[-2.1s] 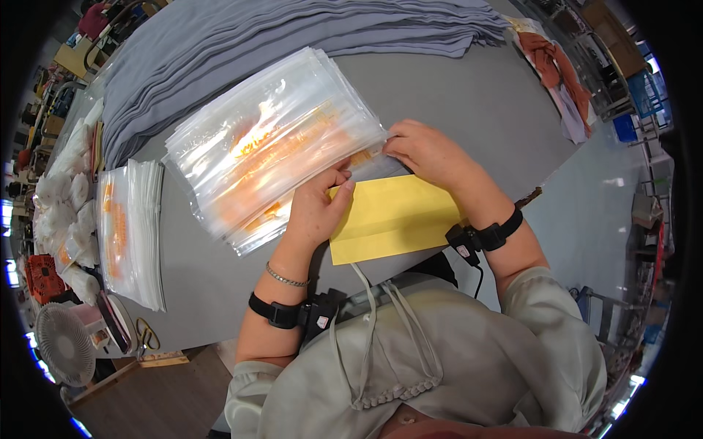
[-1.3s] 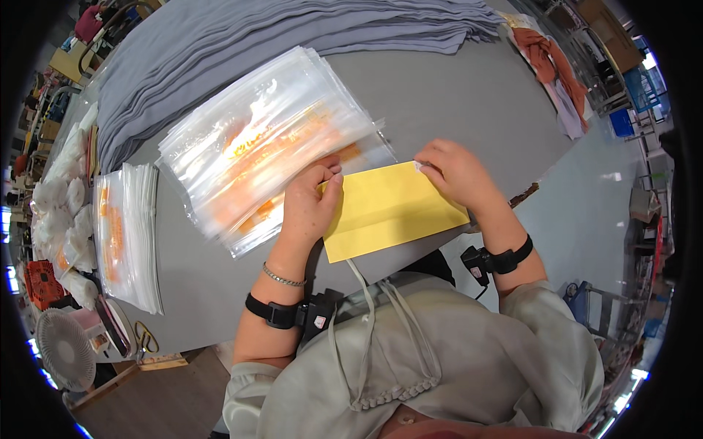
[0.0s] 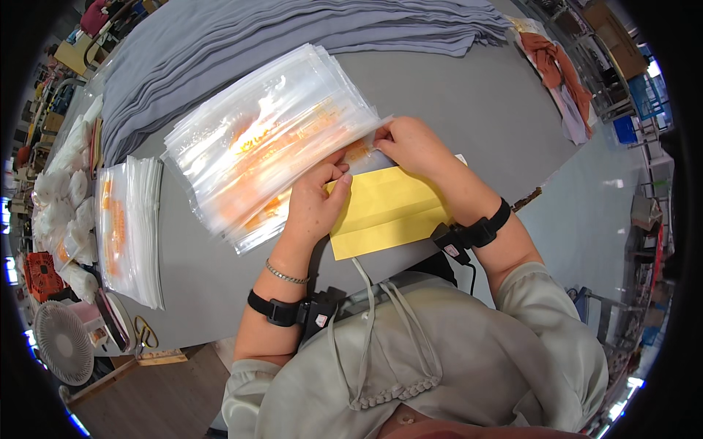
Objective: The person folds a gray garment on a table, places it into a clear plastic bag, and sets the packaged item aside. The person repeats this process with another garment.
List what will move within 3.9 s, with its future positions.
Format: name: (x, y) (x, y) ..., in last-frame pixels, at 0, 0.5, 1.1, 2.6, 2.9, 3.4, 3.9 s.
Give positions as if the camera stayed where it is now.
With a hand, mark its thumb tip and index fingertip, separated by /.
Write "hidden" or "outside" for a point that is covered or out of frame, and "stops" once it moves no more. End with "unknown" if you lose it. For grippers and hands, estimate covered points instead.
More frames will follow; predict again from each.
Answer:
left hand: (347, 176)/(344, 183) (347, 177)/(344, 183) (361, 168)/(355, 169) (352, 181)/(347, 183) (346, 176)/(344, 180) (360, 170)/(357, 169) (351, 177)/(348, 176)
right hand: (381, 144)/(380, 140) (375, 145)/(379, 142) (404, 149)/(393, 137) (373, 112)/(371, 111) (435, 167)/(431, 158) (446, 166)/(448, 161) (411, 149)/(414, 145)

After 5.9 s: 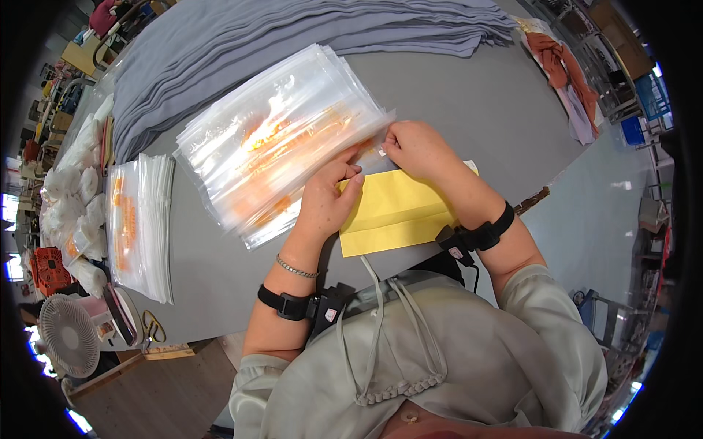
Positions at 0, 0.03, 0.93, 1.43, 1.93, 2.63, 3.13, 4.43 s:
small white sticker: hidden hidden hidden hidden (439, 165) (381, 143) hidden hidden
left hand: (358, 177)/(355, 181) (358, 176)/(354, 182) (366, 191)/(361, 192) (355, 174)/(352, 180) (351, 173)/(349, 178) (353, 172)/(351, 179) (355, 174)/(351, 176) (364, 188)/(358, 188)
right hand: (386, 145)/(396, 146) (385, 146)/(395, 146) (391, 139)/(392, 137) (437, 159)/(436, 151) (443, 167)/(439, 160) (387, 139)/(390, 137) (384, 139)/(385, 137) (389, 134)/(390, 132)

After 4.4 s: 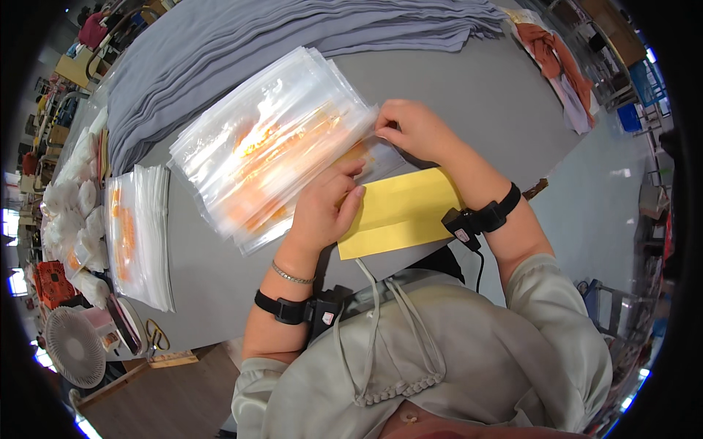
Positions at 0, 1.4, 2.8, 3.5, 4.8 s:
left hand: (357, 189)/(351, 189) (344, 173)/(340, 179) (346, 173)/(343, 179) stops
right hand: (381, 133)/(382, 131) (377, 138)/(379, 135) (382, 141)/(381, 134) (448, 149)/(443, 140) (379, 136)/(381, 133)

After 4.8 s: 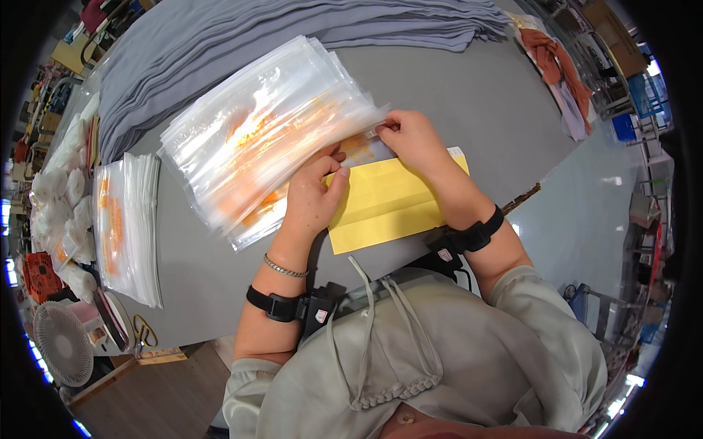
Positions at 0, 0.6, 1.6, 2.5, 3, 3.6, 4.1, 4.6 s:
small white sticker: (372, 133) hidden (371, 142) (375, 143) (377, 143) (387, 138) (395, 133) (373, 145)
right hand: (378, 131)/(379, 129) (382, 132)/(395, 106) (371, 133)/(376, 124) (373, 138)/(382, 114) (380, 137)/(387, 137) (378, 144)/(389, 121) (389, 130)/(400, 126) (378, 140)/(385, 139)

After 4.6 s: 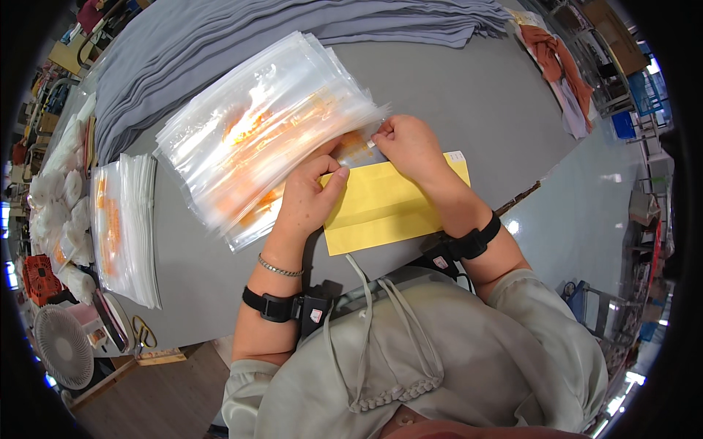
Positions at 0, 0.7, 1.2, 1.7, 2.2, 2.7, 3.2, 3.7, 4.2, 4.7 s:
small white sticker: hidden hidden hidden hidden hidden (380, 137) (363, 134) hidden hidden hidden
right hand: (376, 137)/(384, 137) (388, 157)/(386, 139) (377, 129)/(378, 125) (434, 131)/(430, 117) (449, 161)/(449, 153) (384, 133)/(388, 131) (368, 131)/(375, 127) (382, 133)/(388, 119) (371, 133)/(369, 124) (408, 105)/(403, 99)

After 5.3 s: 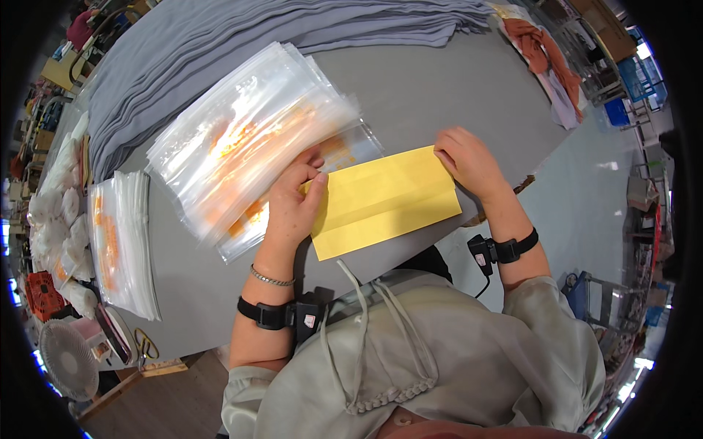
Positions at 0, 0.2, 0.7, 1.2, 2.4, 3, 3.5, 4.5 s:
yellow label backing sheet: (383, 201) (386, 203) (378, 207) (379, 210) (379, 216) (383, 220) (385, 208) (385, 213)
small white sticker: hidden (444, 131) (356, 145) (354, 140) (363, 154) hidden hidden hidden
left hand: (322, 174)/(321, 179) (325, 178)/(323, 180) (327, 180)/(324, 183) (328, 182)/(324, 187) (332, 186)/(326, 190) (341, 199)/(332, 200) (325, 180)/(323, 184) (329, 182)/(326, 187)
right hand: (439, 150)/(440, 145) (450, 126)/(452, 123) (381, 162)/(367, 146) (373, 157)/(365, 139) (374, 158)/(373, 140) (362, 140)/(362, 136) (421, 147)/(415, 134) (404, 143)/(407, 139)

